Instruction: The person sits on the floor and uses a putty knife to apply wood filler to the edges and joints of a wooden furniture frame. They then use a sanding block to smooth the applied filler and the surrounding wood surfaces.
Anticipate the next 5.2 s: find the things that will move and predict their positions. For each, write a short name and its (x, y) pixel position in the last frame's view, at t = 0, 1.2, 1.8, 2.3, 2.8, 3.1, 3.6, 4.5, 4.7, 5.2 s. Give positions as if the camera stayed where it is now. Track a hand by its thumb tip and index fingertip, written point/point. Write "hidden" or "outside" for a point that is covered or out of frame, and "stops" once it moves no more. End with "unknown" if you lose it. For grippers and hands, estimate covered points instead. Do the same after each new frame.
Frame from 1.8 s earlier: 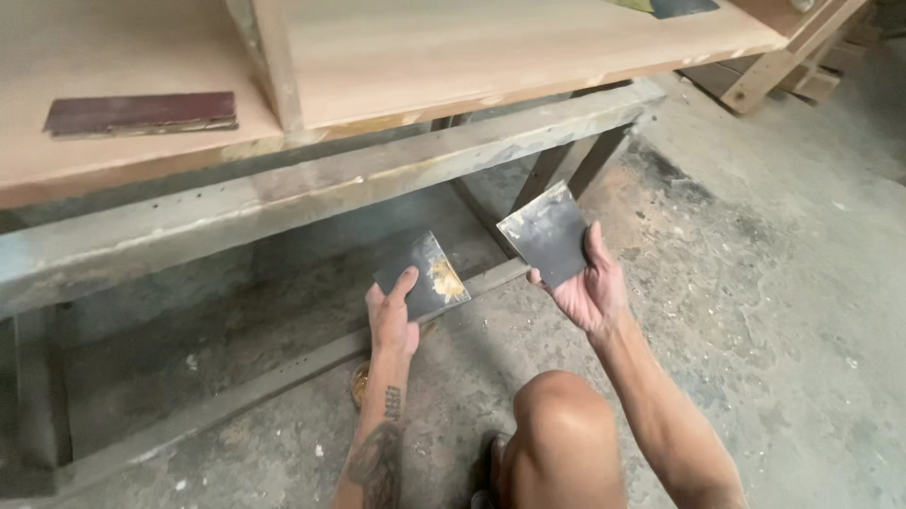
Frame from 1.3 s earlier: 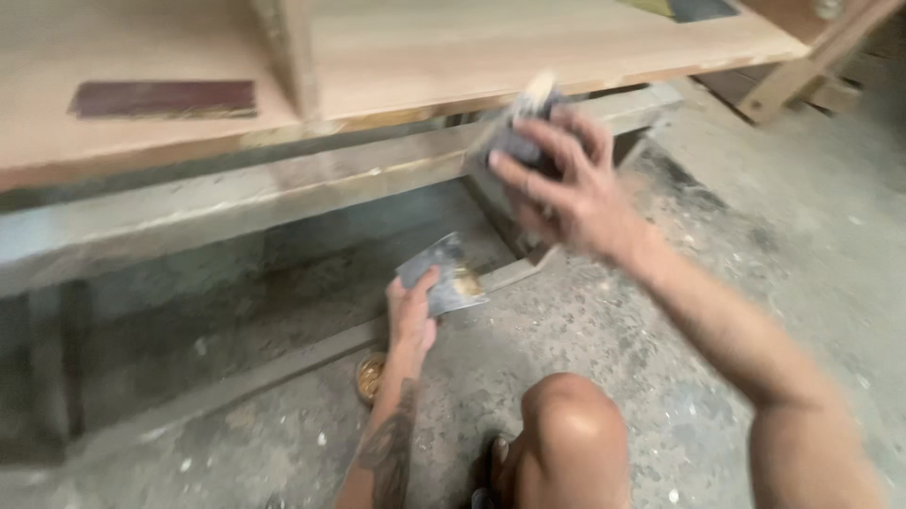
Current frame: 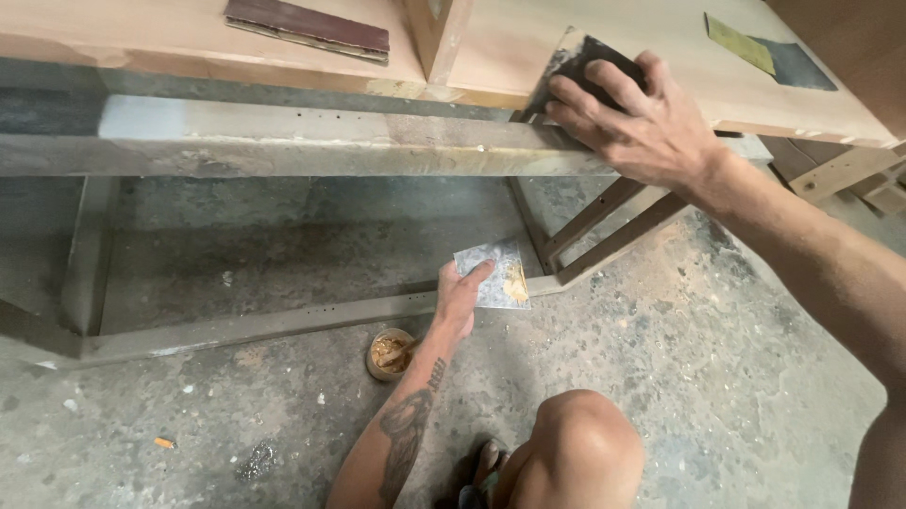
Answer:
metal scraper blade with a blob of filler: (494, 276) (503, 277) (499, 267) (494, 247) (466, 231) (480, 247) (473, 243) (476, 247) (477, 248) (493, 248)
dark scraper blade with filler along its edge: (578, 76) (523, 59) (641, 86) (569, 246) (568, 252) (555, 84) (522, 65) (551, 67) (579, 70) (591, 216)
left hand: (497, 261)/(474, 258) (507, 264)/(496, 266) (500, 256)/(461, 258) (495, 242)/(491, 227) (463, 231)/(459, 216) (476, 237)/(471, 227) (470, 237)/(468, 227) (474, 240)/(474, 233) (475, 241)/(476, 235) (490, 232)/(452, 244)
right hand: (585, 126)/(547, 110) (532, 113)/(491, 101) (618, 159)/(596, 116) (561, 280)/(547, 248) (567, 293)/(546, 262) (558, 138)/(532, 115) (513, 127)/(491, 88) (546, 105)/(512, 92) (574, 109)/(544, 97) (594, 267)/(569, 230)

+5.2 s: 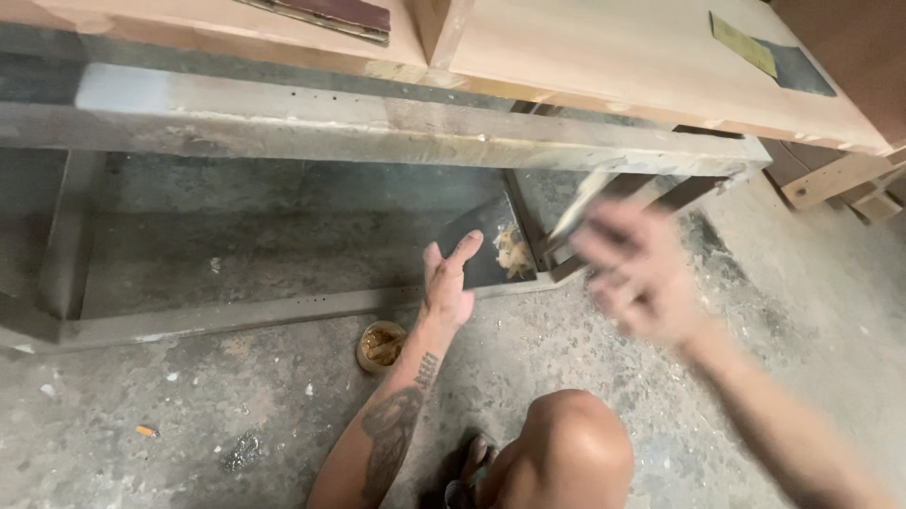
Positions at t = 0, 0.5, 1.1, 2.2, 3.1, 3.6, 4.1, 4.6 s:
metal scraper blade with a blob of filler: (488, 247) (486, 253) (427, 228) (359, 386) (361, 388) (357, 378) (352, 331) (375, 320)
dark scraper blade with filler along its edge: (592, 219) (592, 258) (542, 301) (438, 377) (429, 365) (447, 355) (487, 352) (484, 354)
wooden stirring stick: (399, 349) (399, 349) (399, 349) (450, 316) (472, 319) (482, 311) (483, 306) (470, 315)
left hand: (486, 232)/(447, 242) (484, 242)/(470, 242) (415, 214)/(385, 221) (380, 331)/(370, 339) (376, 338)/(366, 349) (367, 326)/(350, 335) (334, 302)/(329, 307) (358, 290)/(350, 293)
right hand: (592, 270)/(568, 232) (581, 301)/(566, 269) (559, 296)/(538, 288) (422, 326)/(419, 335) (434, 321)/(438, 338) (451, 308)/(461, 331) (477, 305)/(469, 308) (473, 314)/(466, 317)

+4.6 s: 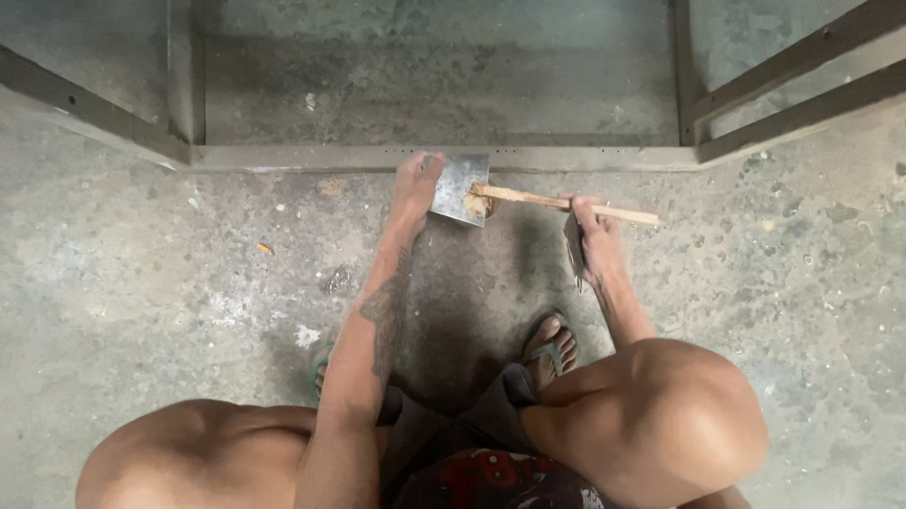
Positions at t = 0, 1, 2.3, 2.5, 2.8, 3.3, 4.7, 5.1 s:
metal scraper blade with a blob of filler: (460, 188) (458, 173) (487, 169) (482, 158) (494, 122) (593, 99) (759, 85) (852, 99)
dark scraper blade with filler along its edge: (575, 247) (527, 285) (496, 273) (509, 271) (516, 262) (673, 208) (846, 190) (862, 182)
wooden stirring stick: (565, 204) (540, 230) (535, 239) (541, 228) (522, 206) stops
left hand: (444, 152)/(437, 153) (430, 142)/(437, 151) (492, 170)/(488, 173) (470, 146)/(472, 142) (469, 93)/(458, 85) (619, 75)/(601, 55) (809, 61)/(765, 41) (893, 65)/(853, 58)
right hand: (572, 200)/(563, 201) (539, 242)/(532, 239) (521, 230)/(518, 219) (529, 224)/(523, 221) (507, 212)/(511, 204) (700, 172)/(664, 170) (884, 201)/(872, 160) (861, 197)/(864, 158)

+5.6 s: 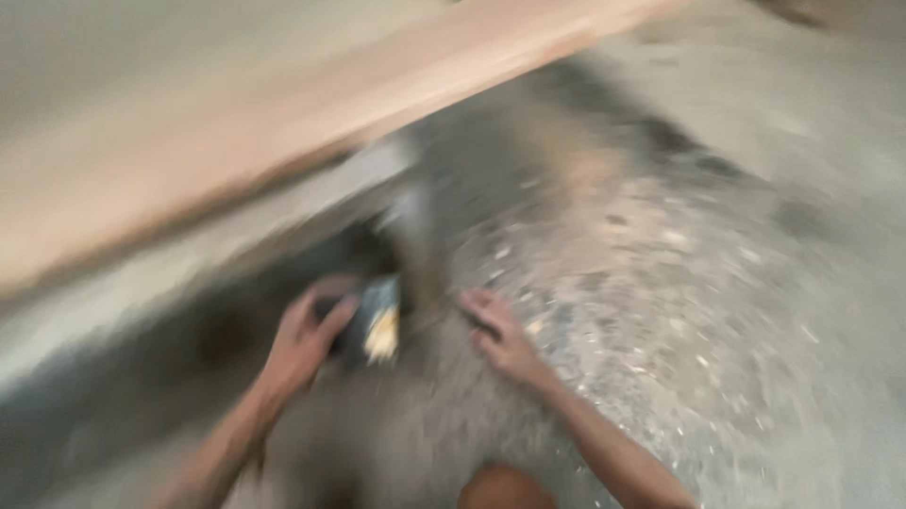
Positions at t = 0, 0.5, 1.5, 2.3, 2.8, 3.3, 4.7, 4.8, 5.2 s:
metal scraper blade with a blob of filler: (362, 321) (310, 332) (334, 343) (369, 336) (372, 337) (373, 338) (363, 343) (350, 345) (317, 349)
dark scraper blade with filler along its edge: (476, 318) (393, 333) (263, 287) (164, 180) (161, 163) (196, 158) (222, 169) (248, 243) (376, 343)
left hand: (352, 304)/(355, 290) (299, 315)/(305, 297) (315, 329)/(306, 315) (347, 327)/(351, 313) (353, 329)/(356, 316) (354, 332)/(358, 319) (343, 336)/(345, 322) (328, 336)/(329, 320) (295, 342)/(295, 316)
right hand: (471, 331)/(460, 299) (389, 370)/(367, 332) (313, 342)/(230, 305) (204, 219)/(165, 227) (241, 233)/(161, 218) (272, 209)/(180, 218) (311, 238)/(209, 227) (321, 308)/(215, 294) (387, 382)/(353, 346)

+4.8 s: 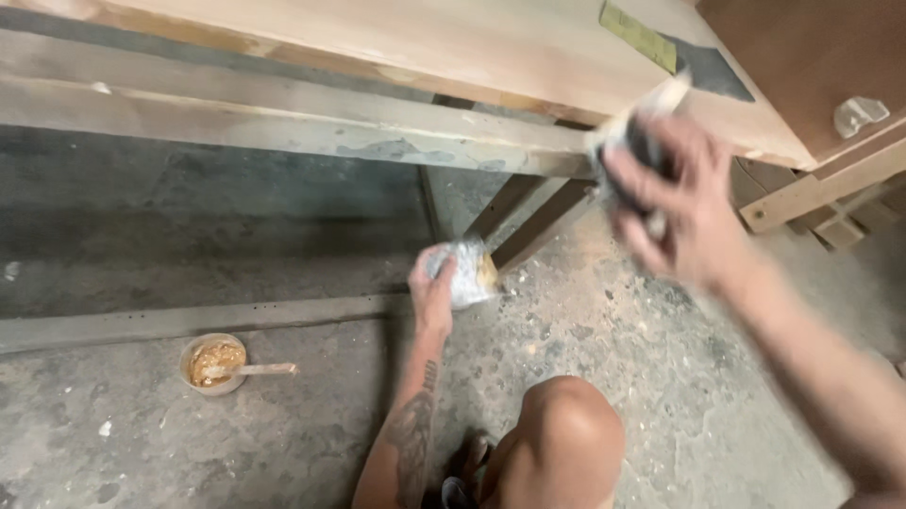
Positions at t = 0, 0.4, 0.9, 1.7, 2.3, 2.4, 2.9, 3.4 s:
metal scraper blade with a blob of filler: (466, 274) (479, 257) (479, 255) (453, 245) (456, 252) (461, 252) (450, 249) (451, 245)
dark scraper blade with filler along its edge: (637, 139) (537, 270) (534, 260) (577, 72) (583, 75) (573, 67) (595, 71) (621, 88)
left hand: (456, 258)/(452, 247) (473, 242)/(464, 225) (475, 238)/(477, 222) (443, 232)/(439, 221) (448, 237)/(444, 225) (453, 239)/(446, 226) (441, 237)/(435, 223) (441, 234)/(438, 222)
right hand: (607, 208)/(599, 157) (528, 304)/(517, 265) (529, 296)/(511, 261) (586, 129)/(546, 99) (572, 122)/(546, 103) (565, 112)/(537, 99) (590, 115)/(556, 97) (611, 144)/(587, 113)

